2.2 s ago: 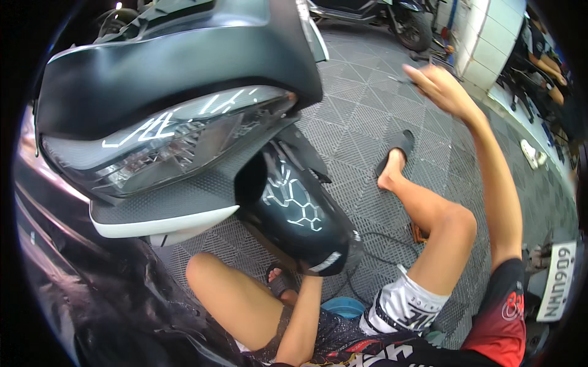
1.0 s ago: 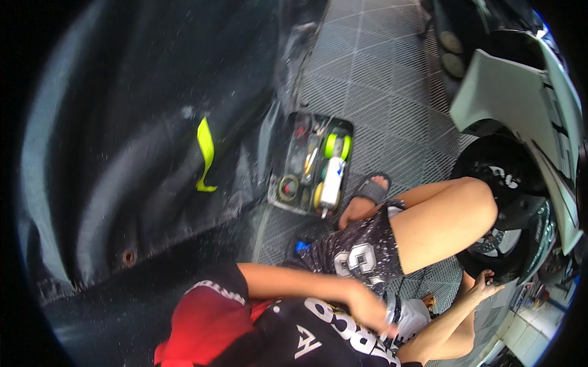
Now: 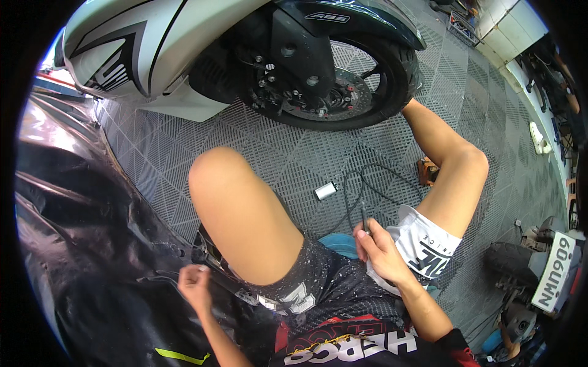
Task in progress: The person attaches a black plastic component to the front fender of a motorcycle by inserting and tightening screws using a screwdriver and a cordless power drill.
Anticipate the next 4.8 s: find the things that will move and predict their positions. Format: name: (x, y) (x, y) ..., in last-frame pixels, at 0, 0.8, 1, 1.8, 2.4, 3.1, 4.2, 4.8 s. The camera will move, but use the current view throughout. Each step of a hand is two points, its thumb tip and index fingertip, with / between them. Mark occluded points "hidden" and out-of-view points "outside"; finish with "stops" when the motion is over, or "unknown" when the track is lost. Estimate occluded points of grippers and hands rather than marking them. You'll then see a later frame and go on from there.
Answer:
hex bit socket with chrome base: (365, 223) (334, 108) (332, 115) (317, 83) (310, 85) (254, 77) (274, 83) (285, 78)
small silver screw: (202, 268) (277, 94) (291, 88) (291, 61) (286, 42) hidden (298, 28) (348, 16)
left hand: (205, 269)/(200, 269) (283, 90)/(302, 85) (292, 87)/(315, 82) (300, 64)/(317, 65) (298, 57)/(298, 53) (254, 73)/(267, 102) (255, 94)/(271, 102) (300, 92)/(283, 79)
right hand: (361, 231)/(359, 237) (332, 126)/(328, 126) (329, 129)/(330, 128) (330, 89)/(319, 111) (310, 65)/(295, 81) (270, 56)/(251, 75) (278, 61)/(266, 74) (288, 58)/(283, 71)

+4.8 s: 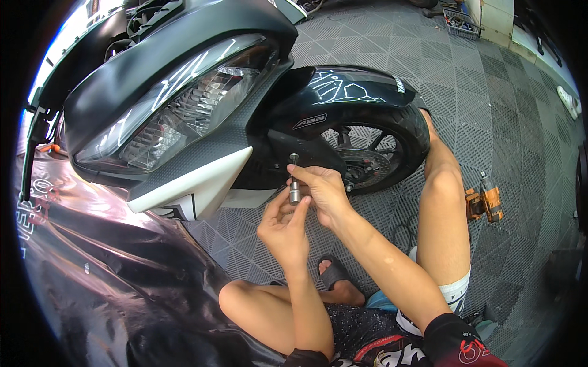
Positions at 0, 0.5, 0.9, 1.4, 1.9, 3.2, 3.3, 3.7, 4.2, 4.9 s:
hex bit socket with chrome base: (294, 185) (294, 184) (297, 183) (304, 181) (293, 184) (311, 184) (306, 211) (370, 206) (412, 220) (346, 226)
orange cordless impact driver: (486, 202) (486, 202) (486, 202) (486, 202) hidden (502, 194) (500, 194) (547, 188) (502, 288) (418, 263)
left hand: (306, 196)/(292, 187) (295, 195)/(290, 187) (298, 197)/(295, 188) (305, 193)/(299, 186) (298, 195)/(273, 185) (305, 179)/(322, 179) (304, 205)/(321, 204) (359, 189)/(375, 187) (397, 192)/(427, 198) (334, 212)/(342, 207)
right hand: (292, 166)/(293, 176) (292, 167)/(289, 179) (298, 163)/(288, 175) (303, 164)/(304, 171) (294, 190)/(307, 185) (486, 210)/(494, 205) (485, 205)/(490, 199) (541, 189)/(545, 178) (488, 287)/(487, 265) (401, 276)/(397, 267)

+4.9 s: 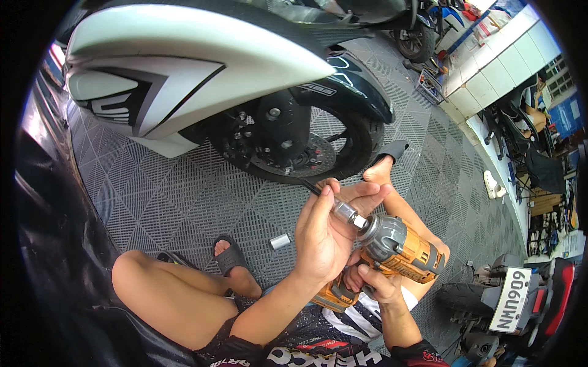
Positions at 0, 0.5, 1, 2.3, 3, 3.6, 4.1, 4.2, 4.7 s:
hex bit socket with chrome base: (336, 206) (302, 213) (287, 161) (279, 143) (283, 139) (270, 143) (254, 174) (273, 180) (279, 175)
orange cordless impact driver: (395, 254) (336, 247) (290, 225) (280, 221) (275, 218) (270, 223) (262, 247) (281, 243) (280, 228)
left hand: (322, 187)/(343, 185) (293, 198)/(306, 200) (275, 133)/(289, 157) (302, 249)/(253, 180) (281, 236)/(257, 184) (225, 141)/(258, 140) (250, 157)/(259, 176) (274, 162)/(283, 182) (280, 158)/(287, 176)
right hand: (361, 268)/(352, 260) (338, 265)/(329, 253) (289, 235)/(293, 226) (264, 227)/(278, 212) (259, 224)/(277, 211) (267, 229)/(284, 208) (270, 251)/(276, 230) (273, 247)/(280, 226) (270, 230)/(284, 221)

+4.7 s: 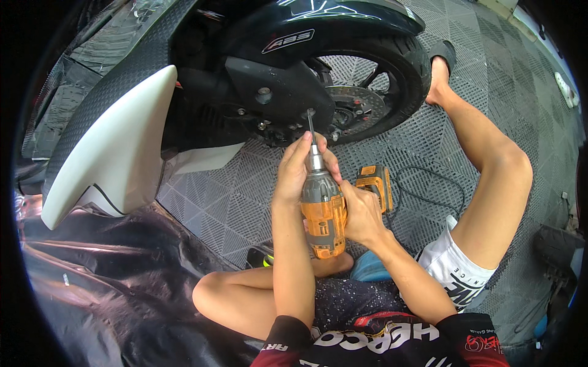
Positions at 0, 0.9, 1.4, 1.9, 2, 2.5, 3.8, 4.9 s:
hex bit socket with chrome base: (314, 149) (314, 143) (317, 140) (306, 167) (316, 190) (501, 144) (430, 124) (343, 114)
orange cordless impact driver: (326, 213) (320, 214) (329, 210) (326, 231) (335, 246) (501, 219) (461, 170) (412, 103)
motorcycle front wheel with black fender: (320, 75) (320, 75) (320, 75) (320, 75) (320, 75) (334, 54) (321, 148) (289, 138)
left hand: (305, 131)/(321, 148) (304, 122)/(326, 142) (300, 129)/(339, 135) (301, 157)/(329, 173) (319, 178)/(338, 193) (452, 97)/(452, 86) (384, 204)/(370, 188) (327, 112)/(347, 103)
right hand: (329, 209)/(341, 195) (323, 211)/(331, 202) (331, 210)/(341, 199) (344, 225)/(345, 210) (345, 237)/(344, 220) (472, 226)/(476, 196) (447, 203)/(444, 171) (398, 132)/(402, 133)

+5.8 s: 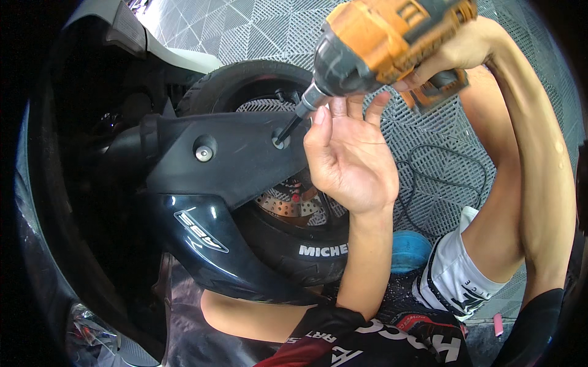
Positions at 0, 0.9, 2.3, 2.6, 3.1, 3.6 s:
hex bit socket with chrome base: (304, 107) (272, 73) (243, 61) (214, 88) (244, 62) (469, 47)
orange cordless impact driver: (390, 44) (412, 1) outside outside outside hidden
left hand: (305, 116)/(328, 71) (234, 92)/(276, 32) (213, 101)/(226, 44) (203, 107)/(209, 62) (219, 87)/(236, 44) (471, 58)/(463, 30)
right hand: (404, 88)/(391, 70) (402, 72)/(382, 37) (371, 25)/(345, 10) (349, 19)/outside (359, 22)/(341, 15) (539, 66)/(530, 61)

